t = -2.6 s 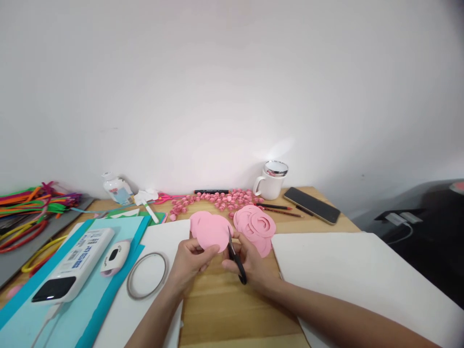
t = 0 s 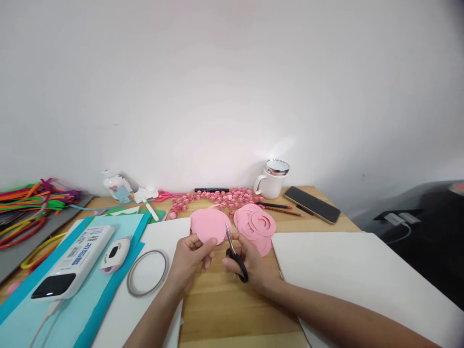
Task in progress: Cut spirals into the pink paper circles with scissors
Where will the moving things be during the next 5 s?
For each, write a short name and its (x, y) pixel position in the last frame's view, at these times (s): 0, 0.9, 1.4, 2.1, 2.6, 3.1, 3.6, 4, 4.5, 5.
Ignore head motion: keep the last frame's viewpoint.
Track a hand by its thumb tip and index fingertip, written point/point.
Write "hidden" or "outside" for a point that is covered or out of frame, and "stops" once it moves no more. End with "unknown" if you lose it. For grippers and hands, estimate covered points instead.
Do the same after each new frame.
right hand: (220, 264)/(226, 244) (222, 260)/(228, 240) (220, 265)/(225, 244) (221, 261)/(227, 240) (220, 265)/(226, 244) (222, 266)/(228, 243) (220, 262)/(227, 245) (220, 266)/(227, 251) stops

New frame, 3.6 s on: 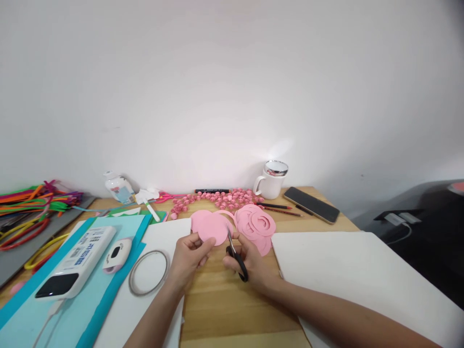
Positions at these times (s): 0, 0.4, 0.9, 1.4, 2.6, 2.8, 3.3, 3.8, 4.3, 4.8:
right hand: (220, 261)/(227, 245) (220, 265)/(227, 251) (220, 267)/(228, 252) (220, 264)/(227, 254) (219, 264)/(228, 254) (220, 264)/(227, 254) (220, 264)/(227, 256) (218, 272)/(225, 257) (220, 270)/(226, 256) (219, 266)/(224, 258)

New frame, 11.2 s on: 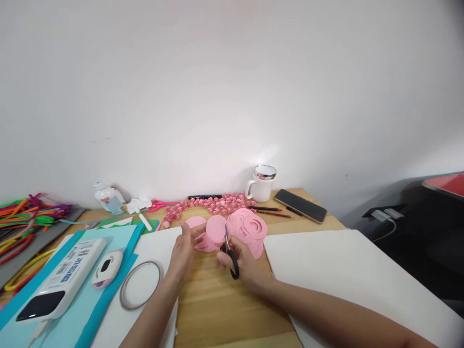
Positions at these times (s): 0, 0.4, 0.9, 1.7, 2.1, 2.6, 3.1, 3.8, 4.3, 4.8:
pink paper circle: (216, 230) (212, 233) (211, 232) (210, 232) stops
left hand: (188, 222)/(209, 226) (212, 236)/(204, 246) (209, 236)/(207, 248) (208, 236)/(206, 248) (204, 234)/(202, 245) (215, 240)/(210, 246) (217, 242)/(214, 252) (215, 240)/(211, 251) stops
right hand: (215, 257)/(223, 254) (213, 259)/(222, 254) (214, 263)/(222, 250) (214, 260)/(219, 252) (214, 262)/(220, 255) (213, 267)/(218, 257) stops

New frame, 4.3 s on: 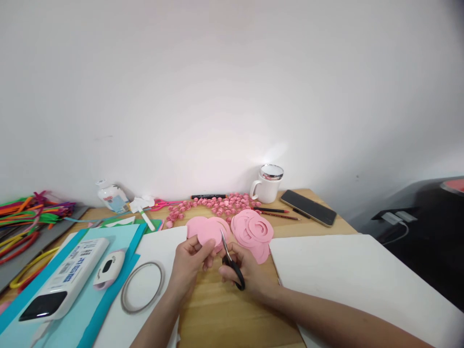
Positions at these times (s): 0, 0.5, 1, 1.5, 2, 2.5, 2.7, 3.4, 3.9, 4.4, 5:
left hand: (217, 241)/(214, 252) (218, 243)/(213, 254) (216, 242)/(208, 257) (212, 238)/(206, 252) (219, 242)/(217, 260) (223, 248)/(213, 266) (221, 248)/(213, 265) (219, 244)/(211, 260) (218, 241)/(215, 253) (221, 245)/(212, 260) (220, 246)/(214, 258)

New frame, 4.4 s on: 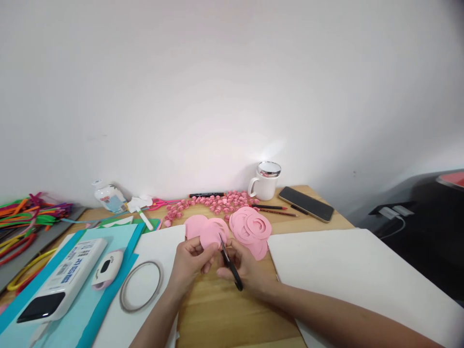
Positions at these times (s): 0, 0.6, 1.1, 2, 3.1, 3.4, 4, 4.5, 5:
left hand: (219, 243)/(210, 258) (218, 244)/(212, 256) (215, 242)/(206, 255) (218, 245)/(210, 260) (212, 237)/(207, 248) (216, 243)/(209, 258) (217, 243)/(208, 259) (212, 239)/(206, 252) (216, 241)/(211, 256)

